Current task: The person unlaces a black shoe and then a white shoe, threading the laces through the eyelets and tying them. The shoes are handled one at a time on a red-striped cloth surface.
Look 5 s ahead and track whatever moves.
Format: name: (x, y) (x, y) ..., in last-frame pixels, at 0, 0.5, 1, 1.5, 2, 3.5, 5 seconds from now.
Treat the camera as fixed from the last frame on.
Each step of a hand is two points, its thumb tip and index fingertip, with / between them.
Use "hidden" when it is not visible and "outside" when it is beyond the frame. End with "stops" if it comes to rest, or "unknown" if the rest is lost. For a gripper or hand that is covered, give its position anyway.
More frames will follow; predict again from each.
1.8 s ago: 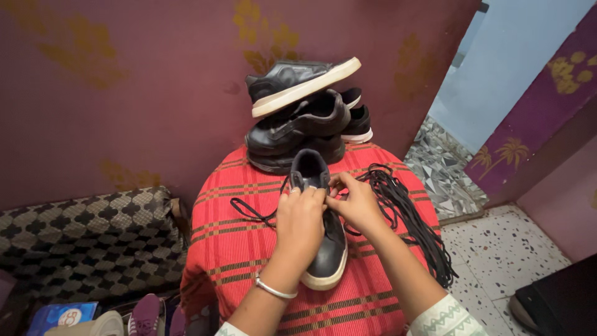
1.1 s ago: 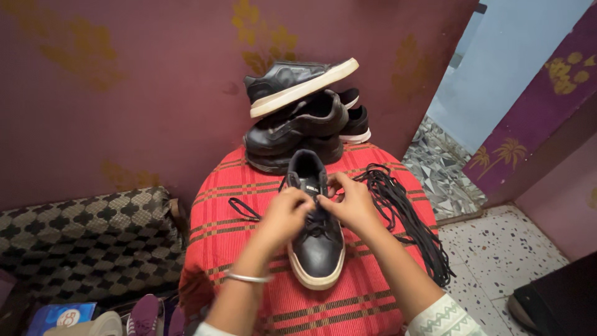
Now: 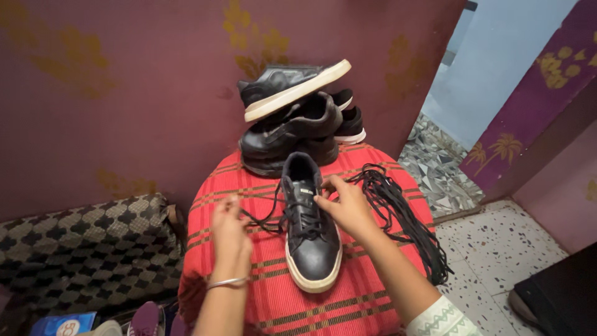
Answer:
black shoelace: (275, 222) (256, 220) (302, 223) (306, 222) (313, 220) (317, 214) (320, 213)
left hand: (233, 198)/(234, 195) (312, 217)/(309, 208) (304, 202)/(302, 200) (285, 205)/(266, 178) (311, 224)/(300, 198) stops
right hand: (316, 198)/(322, 186) (315, 199)/(322, 189) (315, 196)/(320, 184) (321, 205)/(315, 195) (328, 202)/(329, 200) (334, 202)/(331, 190) (347, 191)/(347, 190)

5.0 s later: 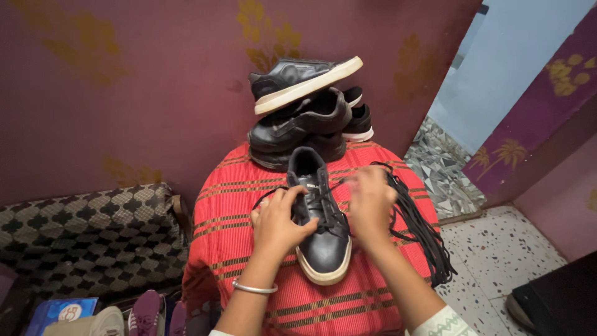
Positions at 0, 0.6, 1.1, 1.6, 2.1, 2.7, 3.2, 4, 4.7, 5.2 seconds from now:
black shoelace: (325, 207) (319, 219) (313, 221) (314, 217) (311, 218) (289, 211) (270, 213) (310, 216) (266, 213) (284, 214)
left hand: (316, 222)/(302, 190) (310, 217)/(304, 196) (307, 215)/(301, 205) (305, 218)/(305, 221) (324, 219)/(316, 206) (241, 200)/(251, 193) (320, 220)/(315, 210) (289, 210)/(291, 203) (314, 216)/(311, 209) (241, 194)/(239, 198)
right hand: (352, 186)/(352, 185) (347, 194)/(348, 188) (318, 202)/(332, 191) (324, 198)/(336, 187) (317, 202)/(330, 192) stops

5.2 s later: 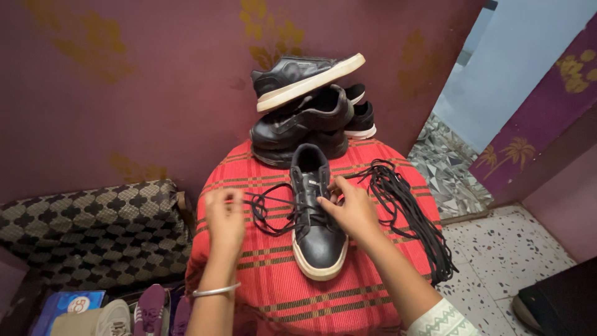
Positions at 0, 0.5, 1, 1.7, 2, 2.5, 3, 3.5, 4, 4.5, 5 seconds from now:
black shoelace: (285, 211) (259, 214) (298, 211) (294, 216) (296, 218) (320, 214) (300, 214) (330, 212) (302, 214) (330, 216) (317, 214)
left hand: (242, 191)/(241, 195) (317, 208)/(313, 203) (280, 197)/(278, 197) (308, 226)/(302, 194) (307, 237)/(302, 199) (312, 233)/(301, 198) (311, 228)/(301, 194) (313, 228)/(301, 195) (310, 232)/(304, 195) (314, 233)/(303, 196) (315, 232)/(304, 195)
right hand: (319, 202)/(331, 191) (320, 199)/(331, 190) (320, 198)/(331, 192) (311, 217)/(304, 203) (308, 229)/(310, 219) (352, 215)/(354, 216) (308, 216)/(306, 211) (373, 212)/(378, 200) (312, 214)/(308, 206) (372, 214)/(378, 200) (328, 200)/(332, 197)

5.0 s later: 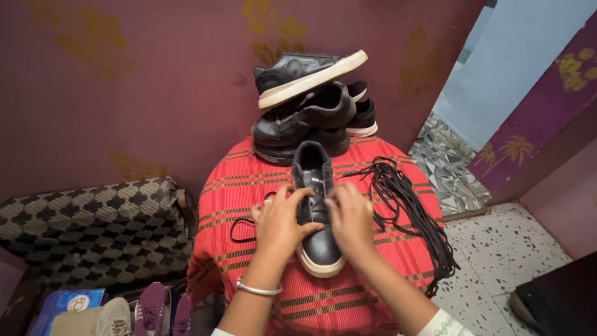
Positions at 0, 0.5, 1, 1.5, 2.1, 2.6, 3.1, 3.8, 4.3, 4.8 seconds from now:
black shoelace: (321, 213) (260, 221) (261, 220) (262, 223) (284, 214) (265, 222) (264, 223) (282, 222) (266, 223) (288, 219)
left hand: (320, 231)/(308, 194) (318, 220)/(317, 218) (296, 210)/(296, 208) (320, 224)/(322, 212) (291, 219)/(293, 220) (323, 229)/(319, 205) (322, 223)/(321, 220) (266, 246)/(280, 211) (320, 215)/(321, 211) (263, 187)/(262, 187)
right hand: (333, 199)/(336, 196) (347, 195)/(349, 188) (323, 199)/(335, 184) (324, 198)/(333, 187) (316, 203)/(331, 189) (319, 203)/(330, 186) stops

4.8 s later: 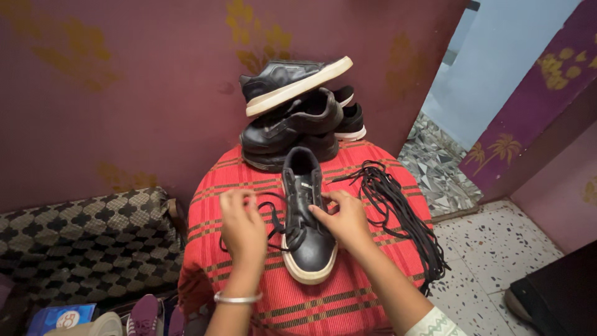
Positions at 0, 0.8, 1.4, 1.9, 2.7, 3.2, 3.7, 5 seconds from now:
black shoelace: (276, 227) (290, 219) (250, 228) (248, 232) (238, 233) (237, 236) (338, 236) (363, 236)
left hand: (251, 195)/(250, 195) (272, 199)/(273, 198) (313, 228)/(313, 219) (296, 219)/(295, 213) (294, 225)/(295, 197) (293, 225)/(294, 200) (294, 223)/(295, 194) (290, 220)/(291, 194)
right hand: (312, 210)/(324, 195) (311, 210)/(323, 195) (315, 206)/(322, 195) (316, 206)/(323, 195) (303, 235)/(294, 221) (300, 230)/(306, 229) (389, 222)/(385, 199) (296, 229)/(295, 222)

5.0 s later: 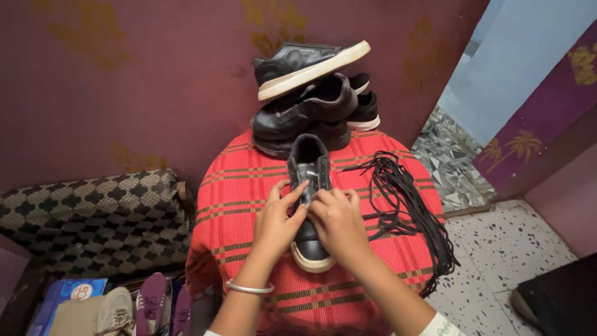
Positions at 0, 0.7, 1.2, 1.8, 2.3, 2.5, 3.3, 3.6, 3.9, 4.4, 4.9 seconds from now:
black shoelace: (379, 225) (385, 224) (368, 226) (340, 248) (347, 253) (349, 219) (407, 176) (443, 161) (458, 180) (458, 201) (454, 203)
left hand: (304, 206)/(305, 180) (304, 207)/(305, 180) (302, 207)/(303, 182) (313, 260)/(313, 241) (309, 232)/(313, 223) (333, 229)/(333, 204) (375, 175)/(373, 183) (424, 138)/(425, 145) (441, 141)/(438, 139) (431, 159)/(431, 155) (419, 162)/(421, 165)
right hand: (310, 215)/(309, 208) (321, 212)/(321, 202) (380, 192)/(384, 192) (352, 229)/(350, 223) (339, 250)/(340, 242) (353, 215)/(352, 211) (461, 175)/(452, 166) (511, 205)/(502, 193) (503, 237)/(490, 217) (503, 256)/(496, 244) (490, 258)/(489, 247)

